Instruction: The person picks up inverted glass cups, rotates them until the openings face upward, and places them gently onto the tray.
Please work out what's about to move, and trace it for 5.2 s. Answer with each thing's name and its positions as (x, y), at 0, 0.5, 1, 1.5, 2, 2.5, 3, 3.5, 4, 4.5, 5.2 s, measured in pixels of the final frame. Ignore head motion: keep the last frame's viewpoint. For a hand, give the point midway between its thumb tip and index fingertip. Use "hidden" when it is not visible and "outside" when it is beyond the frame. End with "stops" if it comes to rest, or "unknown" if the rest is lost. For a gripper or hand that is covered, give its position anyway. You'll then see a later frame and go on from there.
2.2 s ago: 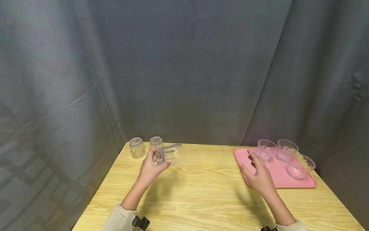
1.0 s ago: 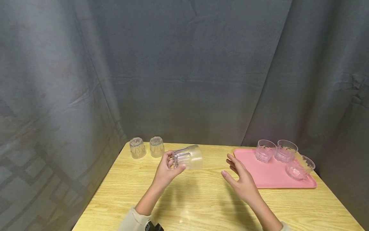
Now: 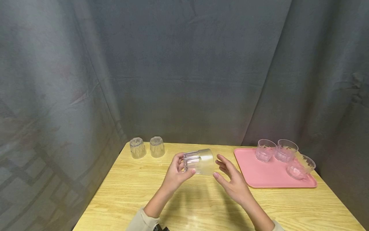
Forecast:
clear faceted glass cup: (199, 162) (202, 164) (205, 164) (208, 165) (212, 164) (216, 164) (222, 163) (229, 162) (237, 160) (247, 160) (259, 160)
left hand: (193, 164) (197, 165) (200, 166) (203, 166) (207, 166) (213, 166) (218, 165) (222, 165) (226, 167) (232, 168) (240, 170)
right hand: (219, 166) (219, 165) (220, 165) (222, 165) (225, 164) (229, 163) (235, 162) (243, 160) (252, 160) (262, 159) (273, 159)

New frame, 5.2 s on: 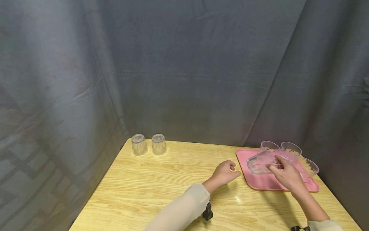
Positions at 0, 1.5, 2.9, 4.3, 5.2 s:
clear faceted glass cup: (262, 162) (275, 167) stops
left hand: (242, 171) (249, 183) (248, 181) (245, 178) (235, 173)
right hand: (276, 162) (287, 165) stops

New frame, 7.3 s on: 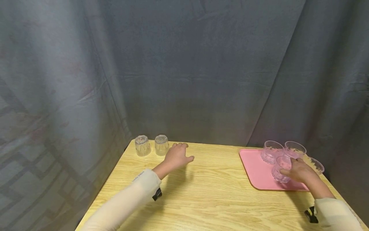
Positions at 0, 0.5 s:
left hand: (192, 153) (181, 150)

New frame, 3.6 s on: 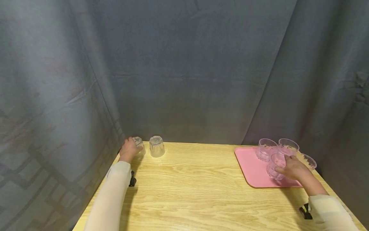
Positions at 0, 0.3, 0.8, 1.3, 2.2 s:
right hand: (285, 164) (285, 164) (286, 164) (286, 159) (268, 156)

